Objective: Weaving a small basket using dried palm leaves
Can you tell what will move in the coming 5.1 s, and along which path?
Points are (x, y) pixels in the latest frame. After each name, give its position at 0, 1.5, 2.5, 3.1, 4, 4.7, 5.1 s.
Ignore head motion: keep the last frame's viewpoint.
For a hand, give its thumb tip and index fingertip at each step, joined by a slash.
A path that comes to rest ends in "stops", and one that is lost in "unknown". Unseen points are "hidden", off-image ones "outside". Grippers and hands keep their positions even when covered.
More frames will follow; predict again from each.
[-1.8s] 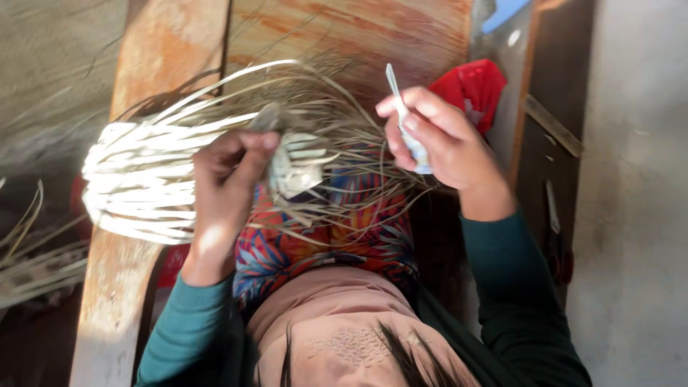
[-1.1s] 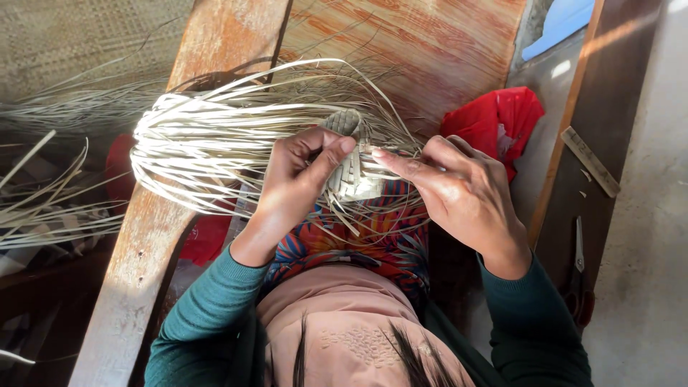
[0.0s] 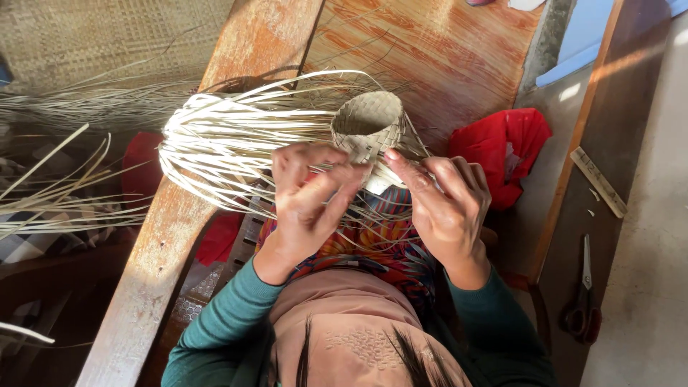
small woven palm-leaf basket: (369, 134) (203, 127) (214, 130) (232, 123) (228, 114) (207, 139) (206, 142)
metal weaving awl with white handle: hidden hidden (278, 161) (256, 127) (269, 111) (251, 157) (246, 156)
left hand: (359, 185)/(365, 169) (203, 164)/(200, 166) (212, 153)/(213, 158) (232, 148)/(234, 153) (232, 147)/(221, 142) (212, 187)/(206, 189) (215, 185)/(212, 185)
right hand: (417, 173)/(385, 153) (252, 173)/(226, 151) (271, 171)/(247, 144) (264, 143)/(254, 136) (261, 126)/(267, 131) (240, 165)/(250, 162) (236, 167)/(245, 165)

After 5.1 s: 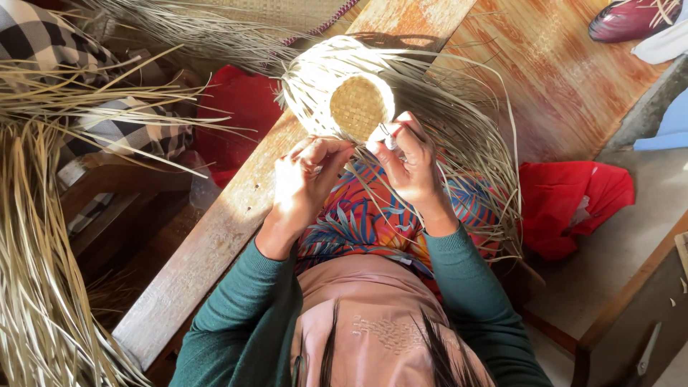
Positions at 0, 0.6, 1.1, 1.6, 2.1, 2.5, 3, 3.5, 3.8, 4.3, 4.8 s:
small woven palm-leaf basket: (358, 109) (364, 91) (364, 79) (360, 68) (363, 81) (377, 86) (470, 137) (505, 159) (517, 167) (515, 171) (535, 177)
metal weaving awl with white handle: (388, 134) (394, 113) (402, 89) (407, 92) (407, 99) (420, 125) (520, 201) (557, 223) (537, 248) (559, 239) (538, 281)
left hand: (352, 153)/(348, 151) (361, 114)/(358, 120) (371, 108)/(366, 112) (378, 88)/(374, 88) (379, 120)/(374, 116) (379, 120)/(384, 122) (447, 172)/(434, 181) (471, 202)/(465, 203) (486, 212)/(485, 212) (497, 219)/(481, 223) (502, 217)/(490, 230)
right hand: (376, 142)/(381, 141) (384, 116)/(380, 120) (389, 111)/(392, 115) (381, 108)/(398, 94) (388, 112)/(391, 111) (405, 122)/(414, 119) (476, 183)/(496, 187) (513, 209)/(521, 208) (517, 218)/(525, 227) (517, 222)/(531, 220) (543, 234)/(542, 230)

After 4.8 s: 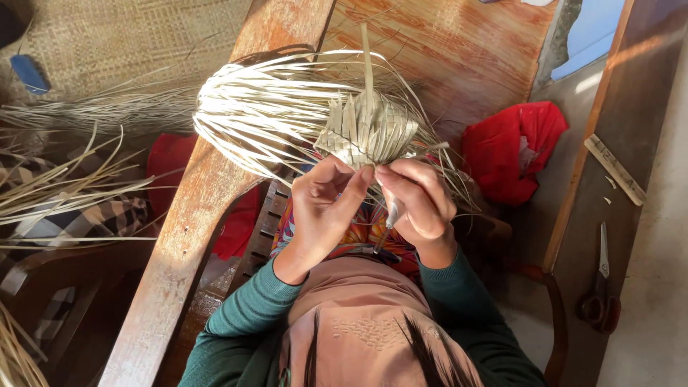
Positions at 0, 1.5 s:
metal weaving awl with white handle: (391, 215) (420, 217)
left hand: (369, 174)/(364, 189) (362, 167)/(364, 171)

